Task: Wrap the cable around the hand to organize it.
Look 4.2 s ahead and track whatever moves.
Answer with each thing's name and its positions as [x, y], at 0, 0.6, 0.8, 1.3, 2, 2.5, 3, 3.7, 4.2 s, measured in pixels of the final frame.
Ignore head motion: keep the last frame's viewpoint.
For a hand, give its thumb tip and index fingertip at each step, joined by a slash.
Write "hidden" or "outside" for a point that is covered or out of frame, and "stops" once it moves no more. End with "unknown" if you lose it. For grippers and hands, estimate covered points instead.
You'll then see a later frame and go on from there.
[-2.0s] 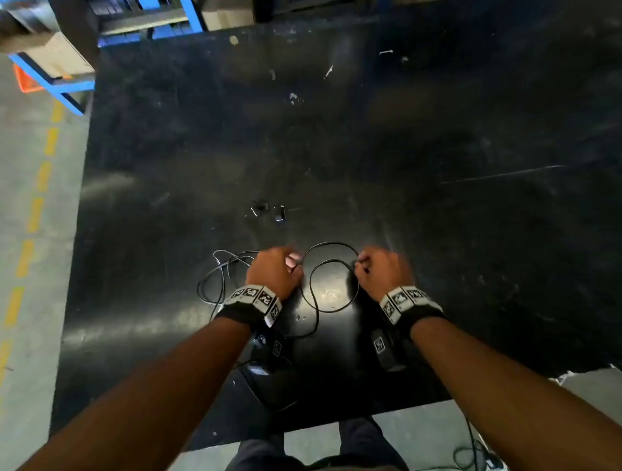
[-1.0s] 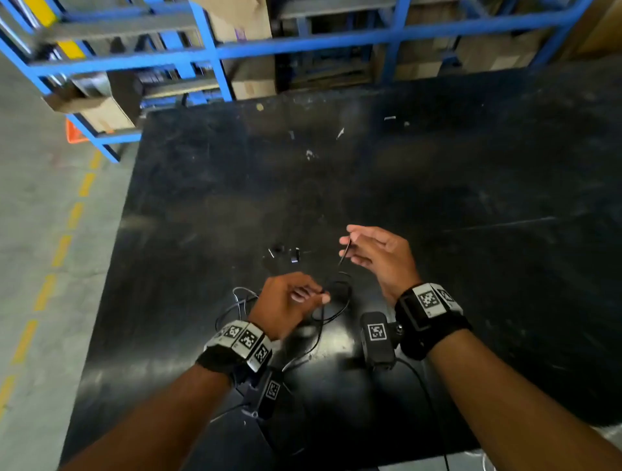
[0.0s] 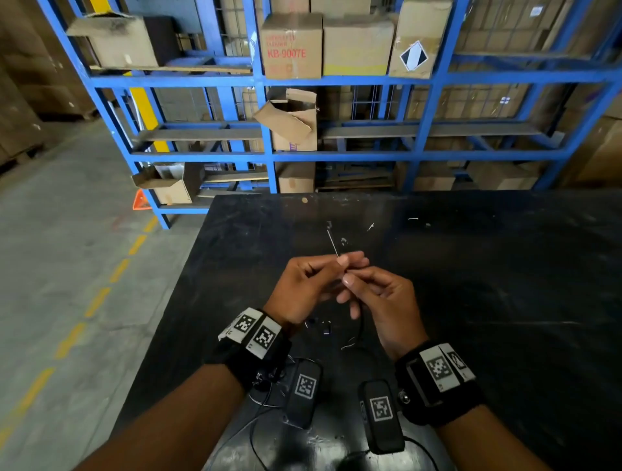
thin black cable: [358, 332] [327, 273] [326, 274] [323, 288] [287, 233] [290, 258] [307, 286] [267, 216] [304, 281]
left hand: [343, 260]/[359, 255] [239, 188]/[259, 174] [239, 183]/[258, 171] [333, 265]/[357, 268] [250, 185]/[274, 173] [276, 214]/[307, 208] [310, 255]/[329, 256] [236, 179]/[268, 164] [311, 260]/[328, 264]
right hand: [347, 277]/[342, 275] [366, 300]/[360, 295] [362, 309]/[358, 304] [350, 222]/[349, 219] [335, 281]/[330, 276] [350, 278]/[348, 279] [323, 238]/[326, 241] [338, 284]/[331, 280] [319, 212]/[326, 222]

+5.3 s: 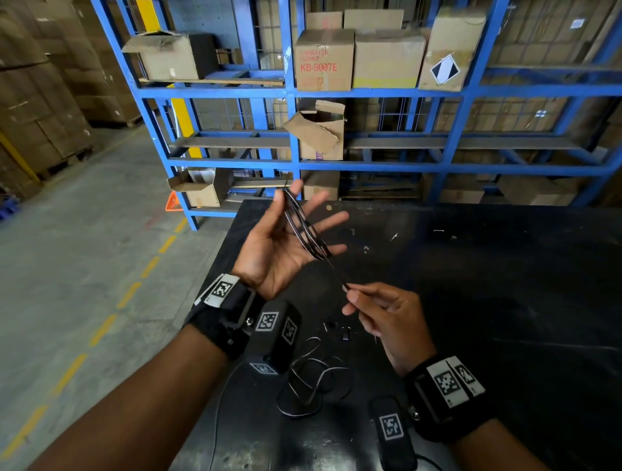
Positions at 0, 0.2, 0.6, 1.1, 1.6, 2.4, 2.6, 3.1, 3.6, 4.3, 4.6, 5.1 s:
thin black cable: [306, 228] [298, 226] [319, 295] [321, 294] [305, 234] [322, 295] [325, 293] [325, 251] [303, 206] [318, 301] [317, 286] [313, 253]
left hand: [285, 197]/[310, 187] [277, 191]/[306, 181] [329, 267]/[350, 273] [342, 267]/[349, 278] [286, 203]/[313, 193] [331, 273]/[347, 279] [340, 273]/[349, 281] [322, 225]/[341, 229] [284, 176]/[311, 167] [336, 282]/[342, 298] [330, 273]/[330, 294] [310, 227]/[328, 234]
right hand: [352, 295]/[347, 290] [361, 300]/[355, 297] [360, 261]/[362, 259] [345, 254]/[341, 255] [341, 291]/[333, 284] [344, 248]/[344, 248] [350, 244]/[348, 244] [349, 251]/[340, 240] [345, 283]/[331, 290] [337, 261]/[351, 268] [339, 257]/[335, 258] [341, 266]/[336, 262]

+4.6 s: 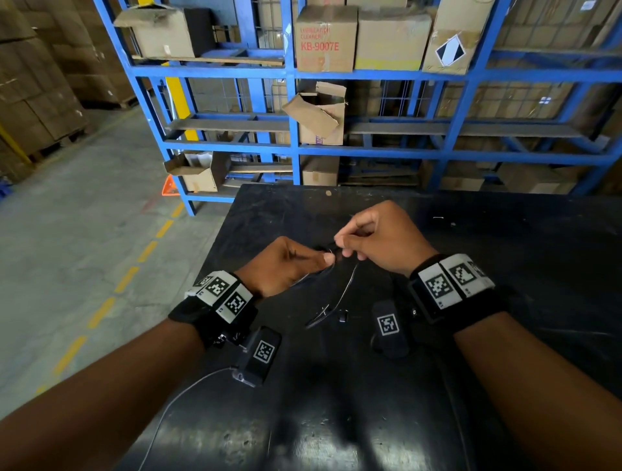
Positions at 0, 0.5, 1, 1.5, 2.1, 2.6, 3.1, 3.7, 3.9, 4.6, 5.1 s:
thin black cable: [319, 269] [315, 236] [297, 209] [301, 206] [310, 228] [325, 288] [318, 245] [308, 208] [299, 190] [307, 187] [305, 166]
left hand: [332, 256]/[332, 277] [312, 209]/[330, 216] [283, 183]/[303, 175] [288, 181]/[308, 170] [300, 185]/[332, 184] [340, 280]/[348, 287] [322, 221]/[328, 242] [315, 184]/[319, 187] [303, 163]/[311, 165] [307, 164]/[319, 164] [306, 140]/[319, 140]
right hand: [341, 240]/[337, 241] [343, 249]/[338, 245] [339, 271]/[332, 262] [345, 257]/[341, 245] [344, 272]/[340, 272] [350, 251]/[354, 252] [339, 249]/[336, 236] [327, 268]/[325, 253] [335, 267]/[327, 265] [328, 264]/[331, 234] [348, 188]/[355, 187]

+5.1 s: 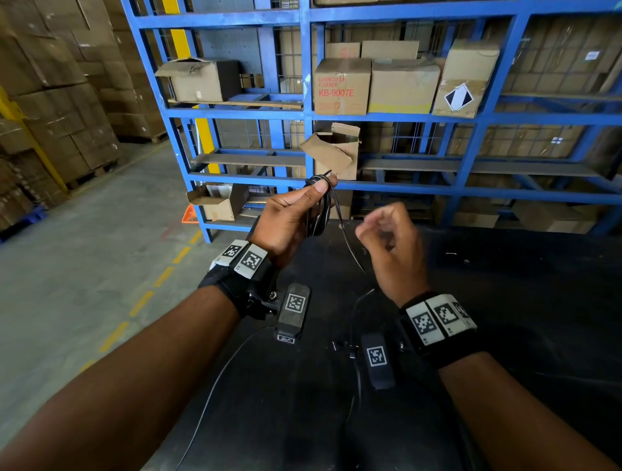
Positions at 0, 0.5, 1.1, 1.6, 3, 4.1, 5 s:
thin black cable: [320, 207] [322, 209] [316, 200] [327, 260] [323, 267] [314, 259] [309, 291]
left hand: [321, 185]/[333, 184] [315, 191]/[333, 190] [301, 188]/[318, 172] [327, 243]/[354, 237] [319, 250]/[347, 242] [297, 240]/[315, 226] [305, 259]/[330, 265]
right hand: [358, 229]/[365, 228] [344, 224]/[341, 215] [339, 274]/[330, 266] [355, 255]/[357, 265] [356, 288]/[363, 295] [336, 299]/[331, 295] [342, 292]/[326, 285]

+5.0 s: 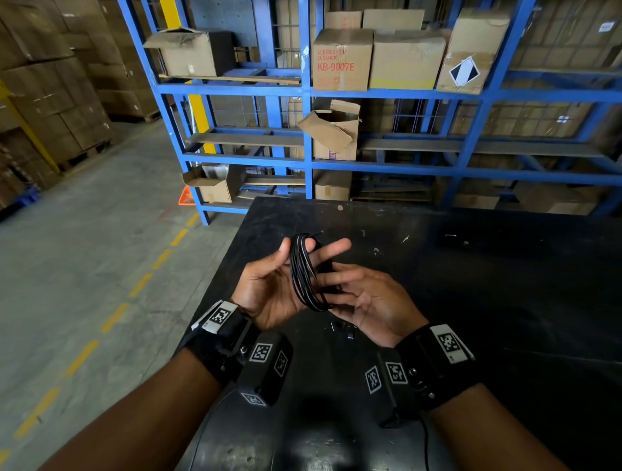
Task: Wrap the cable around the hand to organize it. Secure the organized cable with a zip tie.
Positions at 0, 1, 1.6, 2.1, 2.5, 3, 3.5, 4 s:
thin black cable: [307, 273] [334, 312] [344, 306] [313, 307] [302, 337] [317, 344] [334, 336] [337, 349]
small black binder clip: [350, 332] [350, 332] [350, 332] [350, 332] [350, 332] [357, 325] [345, 308] [349, 323]
left hand: [303, 239]/[329, 245] [337, 283]/[337, 286] [342, 275]/[338, 279] [304, 288]/[308, 290] [294, 321]/[296, 323] [313, 327]/[312, 331] [332, 320]/[338, 320] [342, 329]/[346, 331]
right hand: [341, 274]/[325, 267] [346, 292]/[342, 281] [360, 279]/[360, 274] [382, 286]/[377, 286] [356, 330]/[362, 335] [359, 330]/[358, 326] [351, 308]/[353, 304] [351, 324]/[354, 321]

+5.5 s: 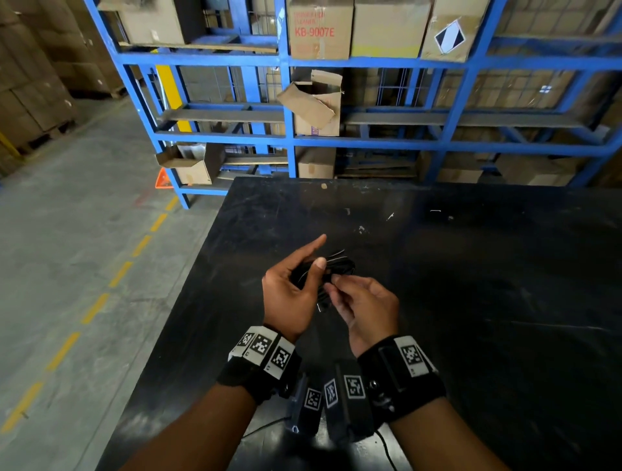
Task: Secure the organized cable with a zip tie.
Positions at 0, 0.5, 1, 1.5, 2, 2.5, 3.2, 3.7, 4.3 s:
thin black cable: [323, 275] [322, 278] [320, 284] [322, 294] [326, 312] [324, 266] [333, 288] [325, 295] [284, 333]
small black binder clip: [338, 260] [335, 254] [330, 253] [332, 263] [340, 290] [304, 235] [308, 308] [315, 324] [279, 358]
left hand: [319, 260]/[319, 238] [321, 267]/[318, 255] [312, 263]/[319, 261] [315, 270]/[324, 270] [324, 293]/[330, 298] [300, 256]/[306, 251] [308, 252]/[319, 252] [317, 272]/[323, 272] [275, 317]/[281, 317]
right hand: [334, 278]/[341, 276] [338, 276]/[338, 263] [335, 281]/[341, 274] [344, 281]/[344, 278] [339, 298]/[350, 282] [324, 298]/[321, 280] [339, 280]/[336, 273] [340, 281]/[344, 273] [334, 310]/[336, 302]

